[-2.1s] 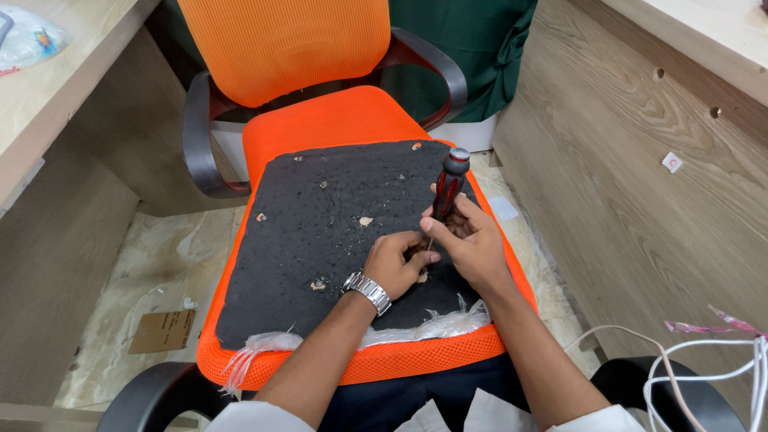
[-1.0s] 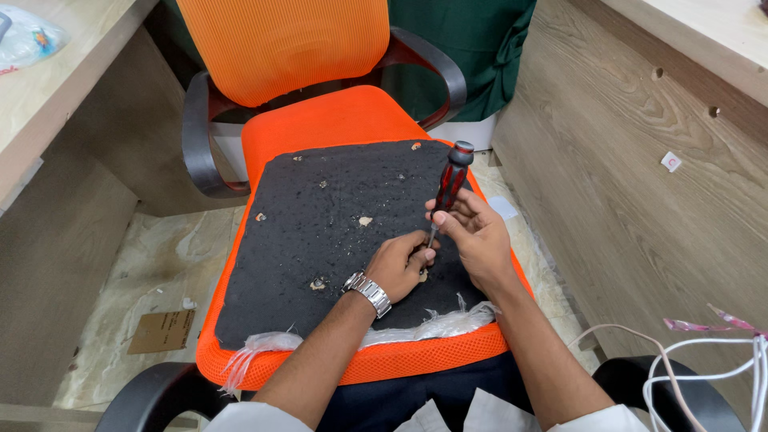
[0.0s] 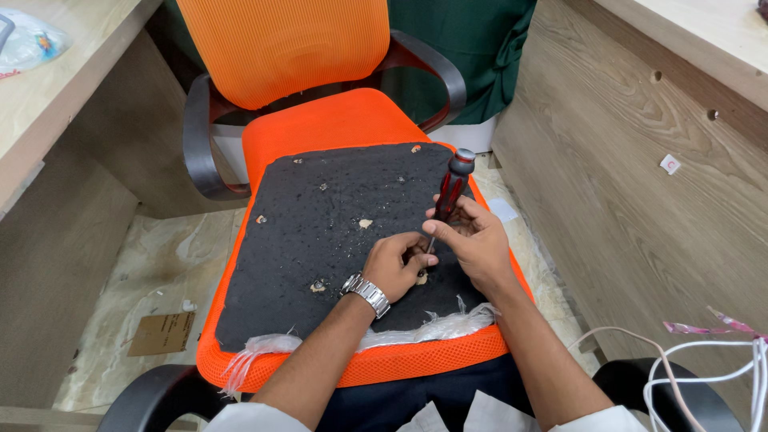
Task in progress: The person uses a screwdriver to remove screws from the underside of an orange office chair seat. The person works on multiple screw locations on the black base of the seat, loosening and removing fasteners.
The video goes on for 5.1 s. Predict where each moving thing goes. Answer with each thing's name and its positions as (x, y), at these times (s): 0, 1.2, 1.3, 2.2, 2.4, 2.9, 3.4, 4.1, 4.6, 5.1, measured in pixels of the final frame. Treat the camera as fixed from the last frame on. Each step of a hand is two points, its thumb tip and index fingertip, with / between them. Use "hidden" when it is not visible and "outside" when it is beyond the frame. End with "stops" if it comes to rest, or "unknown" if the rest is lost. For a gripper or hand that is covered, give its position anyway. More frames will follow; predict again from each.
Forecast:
left hand: (434, 260)/(426, 253) (432, 259)/(431, 237) (433, 259)/(430, 240) (434, 261)/(432, 248) (430, 257)/(437, 245) (428, 253)/(431, 248) stops
right hand: (430, 222)/(435, 197) (438, 218)/(441, 195) (433, 222)/(441, 200) (429, 222)/(435, 205) (430, 217)/(432, 200) (436, 216)/(433, 200) (425, 219)/(426, 197) (446, 214)/(442, 189) (440, 222)/(440, 196) (441, 227)/(440, 205)

